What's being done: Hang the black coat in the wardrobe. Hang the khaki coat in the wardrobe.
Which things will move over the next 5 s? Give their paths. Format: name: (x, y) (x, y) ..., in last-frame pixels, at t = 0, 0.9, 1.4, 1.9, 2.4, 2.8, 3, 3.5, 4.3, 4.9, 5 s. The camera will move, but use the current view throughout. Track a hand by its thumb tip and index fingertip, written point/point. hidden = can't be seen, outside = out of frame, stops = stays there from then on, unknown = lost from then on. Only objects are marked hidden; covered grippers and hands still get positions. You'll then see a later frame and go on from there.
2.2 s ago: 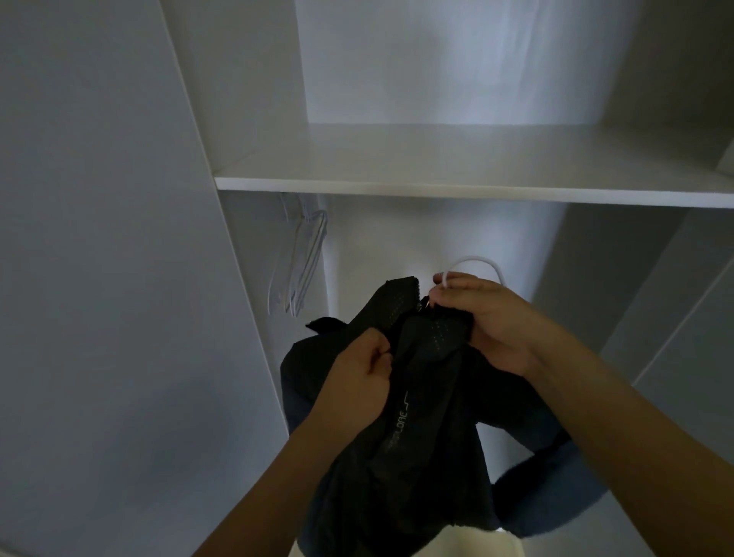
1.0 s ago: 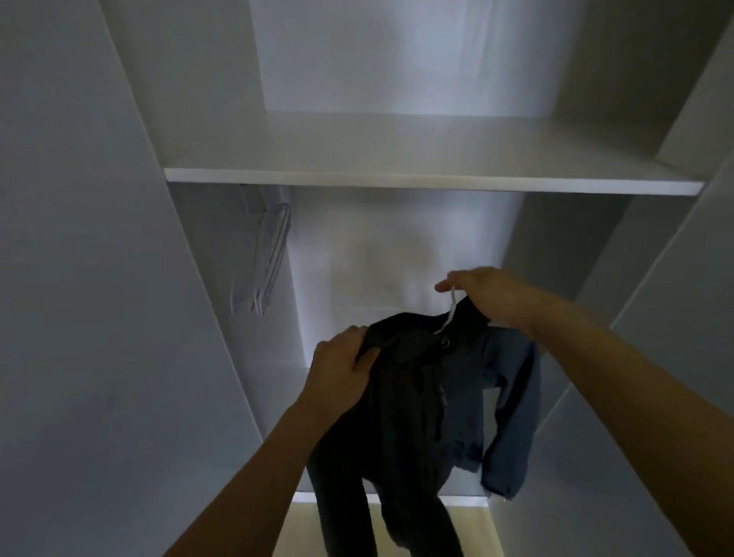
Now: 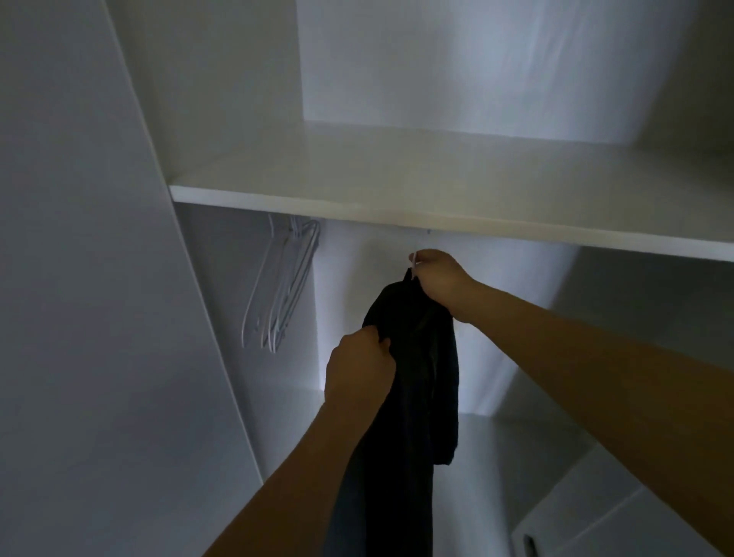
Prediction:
black coat: (407, 402) (395, 345) (366, 346) stops
white wire hanger: (413, 266) (394, 246) hidden hidden hidden hidden hidden hidden hidden hidden hidden
left hand: (376, 337)/(375, 359) (384, 291)/(373, 296) (463, 328)/(458, 299) outside unknown
right hand: (416, 271)/(408, 261) (409, 268)/(410, 253) (546, 368)/(554, 339) outside unknown

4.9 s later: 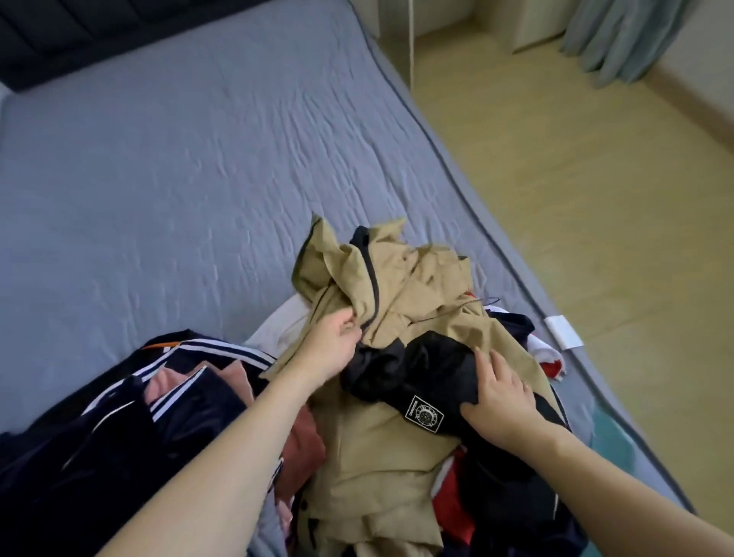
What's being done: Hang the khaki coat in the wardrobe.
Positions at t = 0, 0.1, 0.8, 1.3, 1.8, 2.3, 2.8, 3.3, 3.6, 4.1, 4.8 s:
left hand: (359, 324)/(375, 318) (354, 348)/(361, 366) unknown
right hand: (462, 399)/(476, 343) (454, 383)/(478, 306) unknown

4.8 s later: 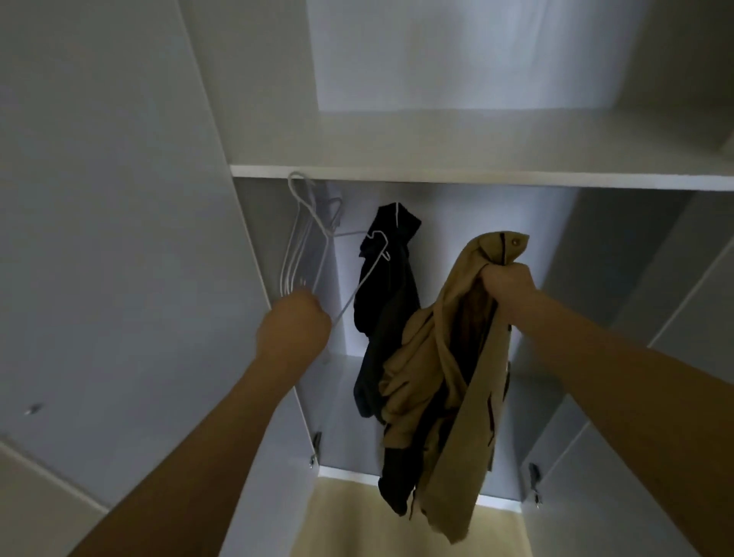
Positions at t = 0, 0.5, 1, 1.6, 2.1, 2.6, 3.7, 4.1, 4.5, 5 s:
khaki coat with black sleeves: (447, 385) (484, 422) (522, 427) (562, 417) (608, 449) (645, 464) (578, 480) (590, 468) (588, 420) (559, 390)
white wire hanger: (329, 238) (400, 264) (538, 292) (578, 237) (634, 196) (705, 177) (658, 310) (672, 189) (647, 157) outside
left hand: (302, 308)/(307, 319) (320, 351)/(314, 386) (429, 363)/(400, 397) (448, 334)/(445, 379) (545, 449)/(519, 441) (571, 391)/(558, 396) (532, 235)/(544, 258) (592, 168)/(628, 173) (612, 108)/(642, 111) (499, 438)/(483, 436)
right hand: (480, 269)/(481, 275) (507, 278)/(506, 287) (541, 263)/(547, 278) (592, 202)/(597, 242) (626, 209)/(599, 235) (691, 191)/(637, 229) (687, 324)/(666, 356) (604, 385)/(585, 286) (606, 275)/(619, 298) (694, 241)/(673, 238)

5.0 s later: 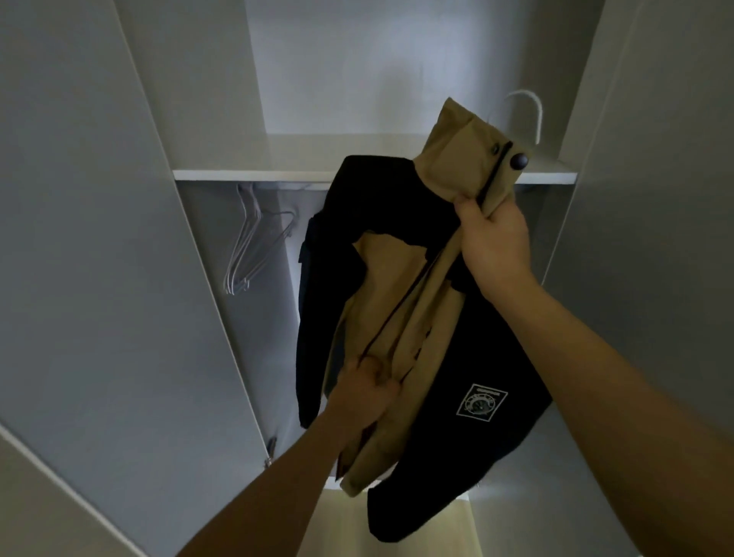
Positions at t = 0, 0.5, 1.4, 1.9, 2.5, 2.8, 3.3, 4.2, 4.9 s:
khaki coat with black sleeves: (419, 322) (458, 343) (432, 409) (451, 397) (462, 394) (468, 406) (479, 413) (465, 457) (459, 439)
white wire hanger: (505, 121) (537, 142) (437, 248) (464, 241) (483, 248) (508, 261) (499, 274) (543, 323) (550, 322)
left hand: (392, 377)/(382, 378) (358, 368)/(357, 374) (406, 286)/(412, 277) (357, 376)/(337, 359) (399, 323)/(402, 315) (422, 385)/(424, 365) (451, 363)/(445, 352) (367, 404)/(357, 392) (342, 390)/(349, 386)
right hand: (465, 195)/(464, 199) (512, 214)/(573, 183) (416, 364)/(415, 324) (462, 314)/(459, 315) (483, 324)/(480, 323) (498, 331)/(492, 329) (491, 342)/(482, 343) (521, 391)/(513, 380) (524, 395)/(513, 387)

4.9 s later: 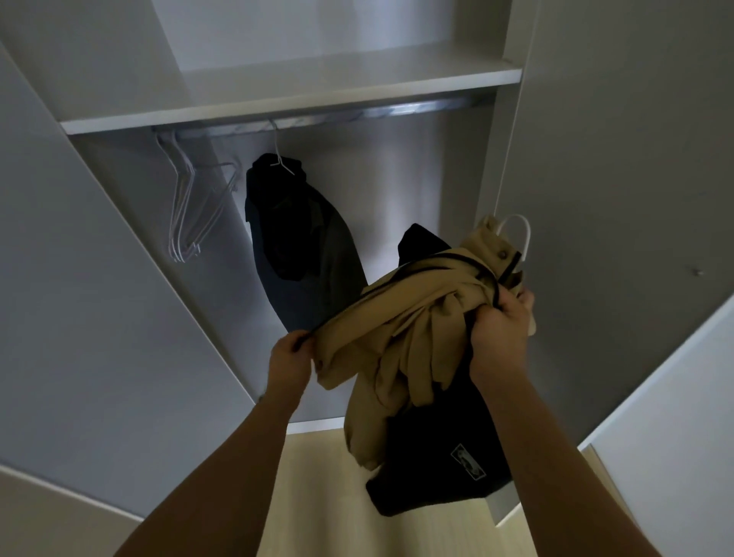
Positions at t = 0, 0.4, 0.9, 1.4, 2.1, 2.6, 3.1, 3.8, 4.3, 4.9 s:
khaki coat with black sleeves: (424, 362) (413, 380) (420, 393) (426, 405) (421, 372) (425, 378) (426, 394) (436, 404) stops
white wire hanger: (500, 232) (502, 257) (489, 282) (476, 305) (470, 242) (458, 239) (433, 255) (421, 253) (422, 256) (416, 257)
left hand: (307, 338)/(314, 333) (314, 319)/(322, 332) unknown
right hand: (481, 309)/(469, 303) (476, 332)/(470, 309) unknown

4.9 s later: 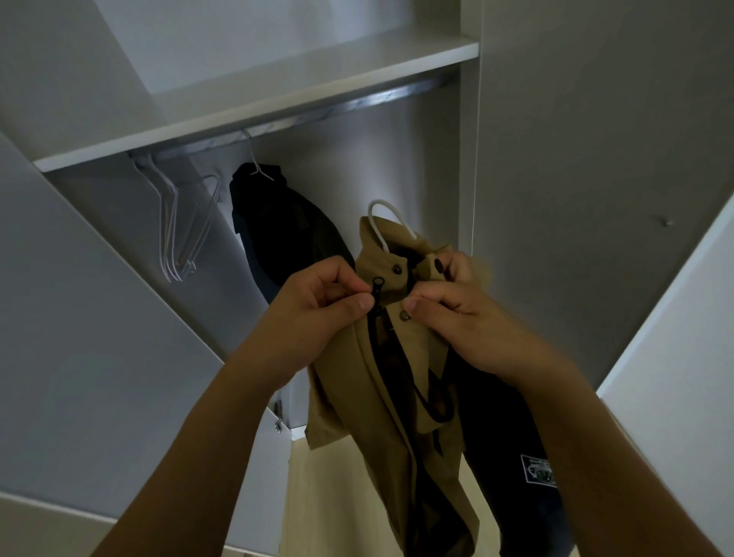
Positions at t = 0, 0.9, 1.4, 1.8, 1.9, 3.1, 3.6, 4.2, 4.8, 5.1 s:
khaki coat with black sleeves: (415, 390) (423, 380) (421, 371) (430, 350) (433, 351) (435, 353) (436, 364) (411, 364) (406, 371) (414, 370)
white wire hanger: (383, 245) (401, 239) (425, 222) (436, 209) (440, 207) (444, 206) (446, 215) (424, 226) (404, 242) (420, 234)
left hand: (371, 297)/(367, 293) (387, 302)/(391, 302) (385, 297)/(375, 302) (389, 293)/(383, 299) (394, 299)/(388, 304) (405, 269)/(403, 262) (418, 272)/(411, 288) (369, 253)/(368, 262) (356, 269)/(354, 284) (352, 275)/(351, 289)
right hand: (400, 302)/(399, 324) (401, 288)/(399, 302) (406, 266)/(399, 270) (414, 248)/(403, 253) (416, 248)/(406, 254) (417, 247)/(413, 253) (419, 250)/(414, 255) (380, 295)/(392, 296) (391, 294)/(390, 307) (406, 292)/(411, 310)

